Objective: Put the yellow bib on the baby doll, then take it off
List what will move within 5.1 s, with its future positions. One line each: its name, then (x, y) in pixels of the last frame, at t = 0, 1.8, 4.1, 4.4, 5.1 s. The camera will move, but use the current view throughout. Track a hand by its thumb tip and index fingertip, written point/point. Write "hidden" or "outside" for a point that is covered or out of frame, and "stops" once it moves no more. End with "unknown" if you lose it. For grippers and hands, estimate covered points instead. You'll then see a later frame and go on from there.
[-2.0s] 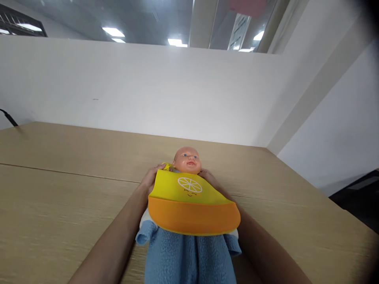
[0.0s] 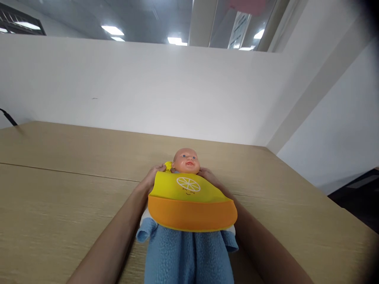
left hand: (171, 165)/(172, 169) (170, 171)/(173, 163) (171, 177)/(175, 175) (170, 178)/(172, 173) (168, 183)/(168, 170)
right hand: (192, 174)/(187, 173) (203, 172)/(205, 176) unknown

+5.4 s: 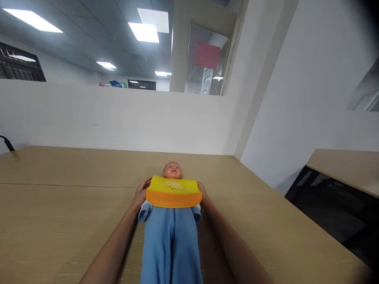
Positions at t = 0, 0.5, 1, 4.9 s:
baby doll in blue outfit: (172, 215) (171, 221) (171, 222) (171, 229)
left hand: (155, 185)/(153, 178) (145, 196)/(146, 192) (145, 213)/(144, 203) outside/(159, 279)
right hand: (189, 188)/(189, 187) (195, 199)/(194, 192) (194, 215)/(196, 203) outside

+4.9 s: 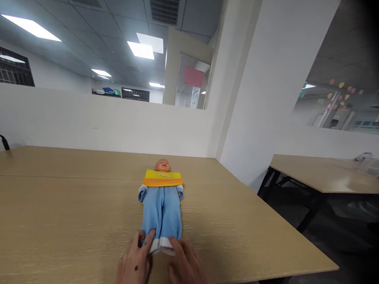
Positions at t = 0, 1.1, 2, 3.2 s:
left hand: (141, 247)/(153, 229) (150, 244)/(158, 236) (149, 249)/(156, 235) (139, 247)/(141, 228)
right hand: (169, 276)/(160, 250) (178, 254)/(171, 228) (175, 254)/(171, 229) (177, 257)/(171, 229)

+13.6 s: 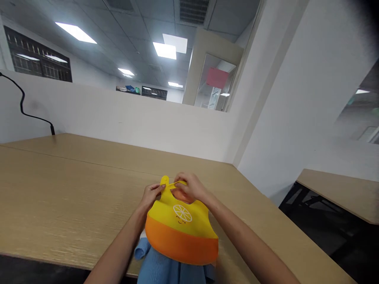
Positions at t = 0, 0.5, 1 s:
yellow and orange silicone bib: (181, 223) (182, 221) (208, 209)
right hand: (176, 183)/(174, 183) (171, 178)/(169, 178) (210, 148)/(212, 148)

